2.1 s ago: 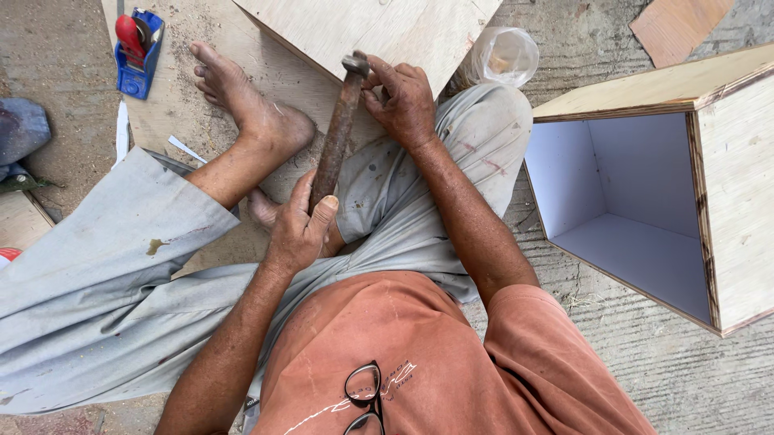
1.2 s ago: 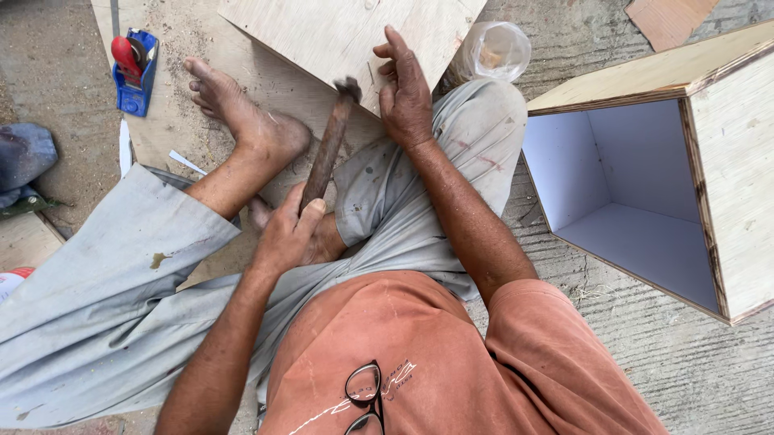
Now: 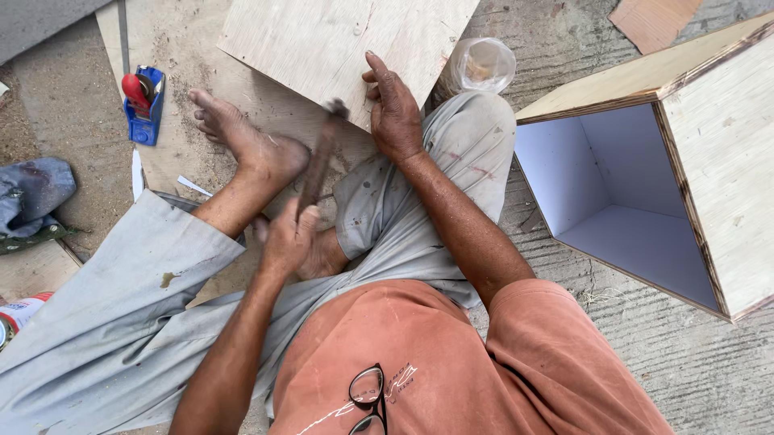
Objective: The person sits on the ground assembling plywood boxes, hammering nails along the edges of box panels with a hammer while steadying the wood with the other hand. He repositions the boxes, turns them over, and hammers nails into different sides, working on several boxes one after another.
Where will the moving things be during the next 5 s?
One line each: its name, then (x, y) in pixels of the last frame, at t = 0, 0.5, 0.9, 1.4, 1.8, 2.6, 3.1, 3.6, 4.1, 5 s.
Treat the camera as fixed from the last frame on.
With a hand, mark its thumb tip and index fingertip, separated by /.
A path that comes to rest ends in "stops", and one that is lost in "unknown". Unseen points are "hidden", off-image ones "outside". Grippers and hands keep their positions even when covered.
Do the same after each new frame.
hammer with wooden handle: (319, 163) (298, 154) (317, 170) (318, 159) (321, 216) (317, 234) stops
narrow plywood box: (348, 46) (348, 46) (348, 46) (348, 46) (345, 15) (364, 4) outside outside outside outside
left hand: (315, 213)/(310, 201) (305, 223)/(294, 202) (312, 232)/(307, 215) (311, 211)/(303, 211) (320, 240)/(329, 252) (229, 45)/(209, 32) (204, 27)/(195, 11) outside outside outside
right hand: (385, 101)/(373, 55) (384, 100)/(372, 54) (383, 106)/(366, 58) (381, 104)/(365, 60) (368, 85)/(348, 71) (434, 87)/(436, 79) (391, 54)/(387, 51) outside outside outside

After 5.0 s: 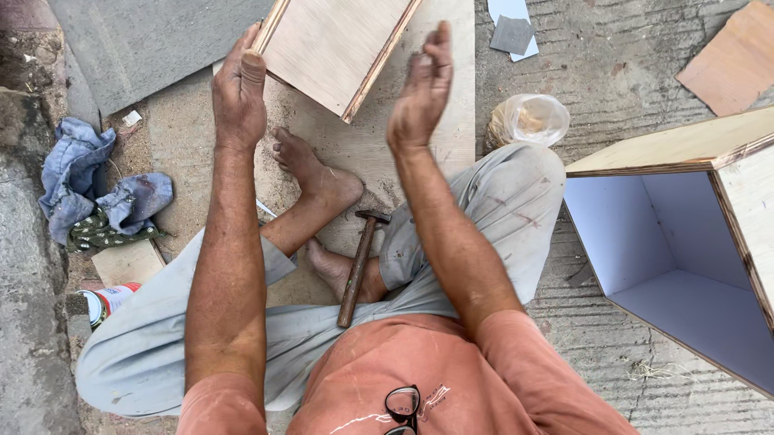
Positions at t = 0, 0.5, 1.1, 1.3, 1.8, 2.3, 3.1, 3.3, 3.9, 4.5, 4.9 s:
hammer with wooden handle: (358, 266) (358, 266) (358, 266) (360, 264) (365, 261) (366, 258) (366, 258) (366, 256) (353, 263) (264, 222) (260, 217)
narrow plywood box: (336, 48) (335, 73) (340, 118) stops
small nail: hidden hidden hidden (420, 124) (422, 138) (356, 157) (330, 150) (322, 156) stops
left hand: (255, 64)/(254, 30) (301, 122)/(298, 100) (291, 194)/(303, 168) (362, 265)/(347, 242) (371, 286)/(362, 249) (374, 277)/(366, 255) (374, 278)/(364, 254) (373, 277)/(362, 254) (360, 296)/(342, 264) (260, 313)/(236, 247) (253, 302)/(231, 238)
right hand: (422, 53)/(425, 42) (419, 41)/(411, 26) (436, 121)/(435, 111) (438, 130)/(438, 115) (431, 139)/(438, 116) (358, 154)/(357, 149) (328, 143)/(325, 140) (320, 149)/(317, 144) (321, 155)/(317, 150) (328, 157)/(301, 107) (331, 156)/(304, 107)

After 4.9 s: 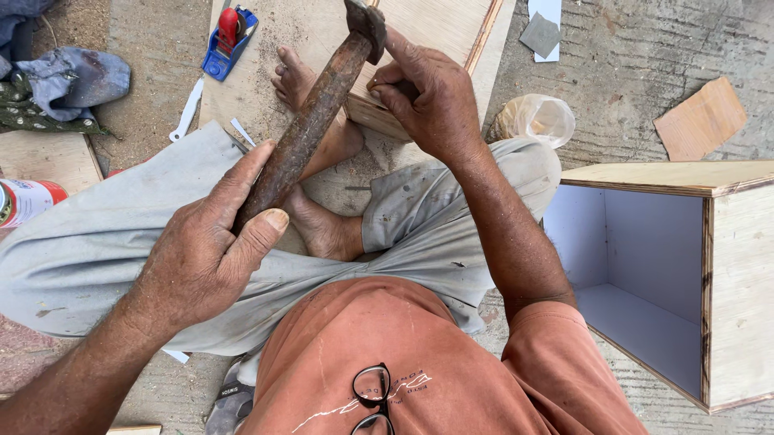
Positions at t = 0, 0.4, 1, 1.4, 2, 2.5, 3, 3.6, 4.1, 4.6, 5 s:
hammer with wooden handle: (308, 127) (314, 135) (302, 125) (313, 124) (79, 152) (284, 138) (302, 133) (149, 136) (311, 139) (307, 142) (337, 201)
left hand: (282, 218)/(261, 143) (280, 221)/(267, 148) (263, 222)/(246, 148) (254, 230)/(243, 159) (191, 233)/(148, 119) (258, 245)/(226, 184) (251, 225)/(242, 168) (226, 227)/(209, 191) (262, 217)/(254, 161) (259, 216)/(249, 160) (323, 242)/(325, 231)
right hand: (375, 91)/(381, 25) (377, 93)/(381, 22) (373, 104)/(386, 17) (393, 137)/(408, 49) (392, 138)/(405, 50) (392, 138)/(404, 52) (389, 135)/(400, 51) (392, 132)/(403, 50) (394, 131)/(399, 46) (391, 135)/(399, 53) (544, 103)/(545, 99)

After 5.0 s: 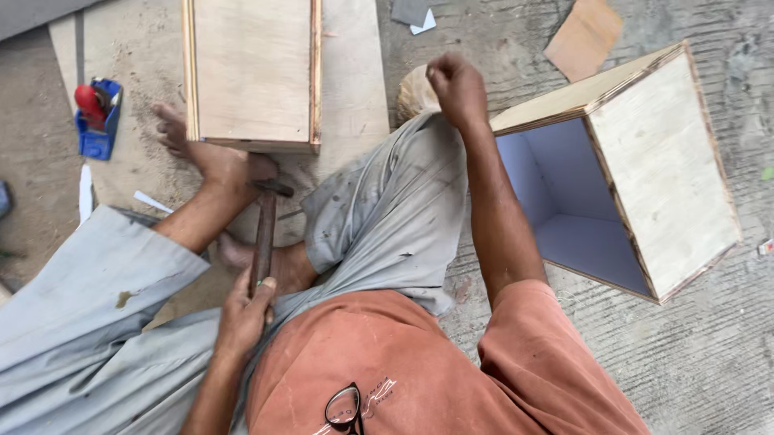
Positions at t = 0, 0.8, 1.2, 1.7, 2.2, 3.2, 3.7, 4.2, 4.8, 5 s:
hammer with wooden handle: (265, 236) (282, 230) (282, 229) (282, 230) (282, 229) (286, 221) stops
small nail: hidden hidden hidden hidden hidden (448, 83) (451, 122) (451, 129) (352, 100) (320, 93)
left hand: (269, 279)/(269, 268) (295, 263)/(287, 251) (293, 264)/(290, 262) (294, 264)/(289, 257) (293, 263)/(288, 255) (300, 259)/(290, 248) (304, 257)/(297, 253) (304, 256)/(294, 254) (306, 258)/(294, 249) (305, 259)/(292, 246)
right hand: (427, 71)/(426, 67) (404, 99)/(400, 95) (423, 91)/(422, 95) (410, 111)/(410, 108) (413, 110)/(413, 105) (453, 81)/(451, 77) (461, 125)/(456, 114) (452, 130)/(450, 124) (357, 94)/(349, 71) (328, 90)/(323, 84)

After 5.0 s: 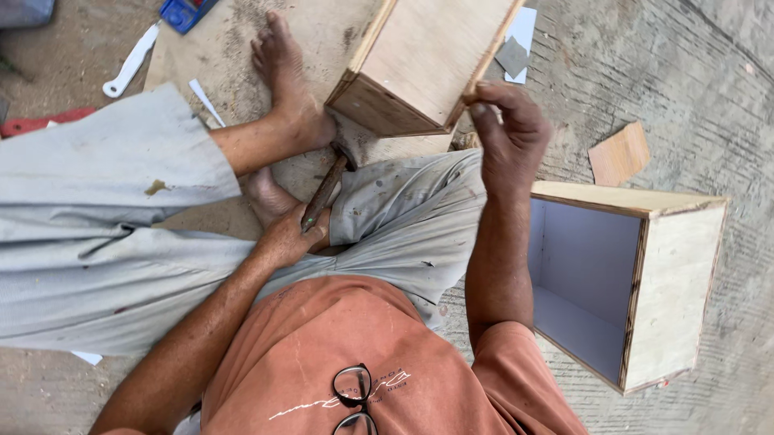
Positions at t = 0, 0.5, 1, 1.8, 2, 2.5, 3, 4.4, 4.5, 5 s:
hammer with wooden handle: (324, 190) (324, 189) (322, 190) (283, 180) (309, 150) (350, 147) (359, 125) (220, 167) (347, 151) (300, 124)
small nail: (464, 100) (421, 100) (417, 101) (408, 97) (407, 100) (406, 105) (404, 99) hidden hidden hidden
left hand: (324, 230)/(314, 212) (322, 231)/(311, 213) (322, 230)/(311, 211) (277, 254)/(255, 195) (298, 247)/(285, 169) (318, 228)/(296, 166) (313, 229)/(308, 146) (317, 276)/(306, 150) (307, 228)/(307, 168) (255, 236)/(264, 177)
right hand: (475, 102)/(477, 96) (425, 102)/(428, 92) (423, 102)/(426, 91) (415, 104)/(418, 91) (414, 102)/(428, 69) (403, 111)/(444, 58) (414, 102)/(450, 55) (434, 84)/(478, 45) stops

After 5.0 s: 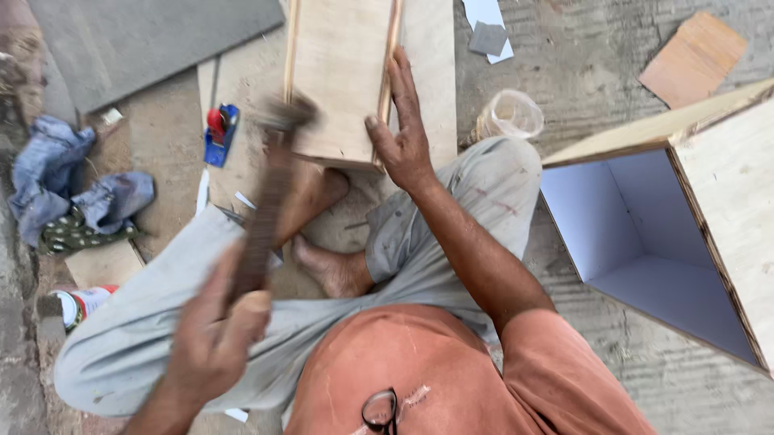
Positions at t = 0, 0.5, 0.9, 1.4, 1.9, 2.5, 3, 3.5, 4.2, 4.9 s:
hammer with wooden handle: (266, 205) (49, 245) (206, 212) (295, 211) (332, 251) (348, 257) (437, 237) (408, 214) (362, 242) (350, 242)
narrow plywood box: (342, 82) (342, 82) (342, 82) (342, 82) (342, 82) (342, 82) hidden hidden (336, 76) (395, 61)
left hand: (258, 304)/(255, 256) (211, 314)/(227, 269) (256, 291)/(241, 245) (278, 276)/(261, 231) (330, 287)/(330, 268) (338, 296)/(328, 265) (404, 283)/(393, 256) (389, 257)/(373, 231) (354, 252)/(343, 238) (337, 157)/(327, 137)
right hand: (369, 120)/(392, 66) (371, 121)/(391, 67) (369, 119)/(391, 65) (369, 119)/(389, 67) (376, 166)/(396, 106) (385, 114)/(372, 87) unknown

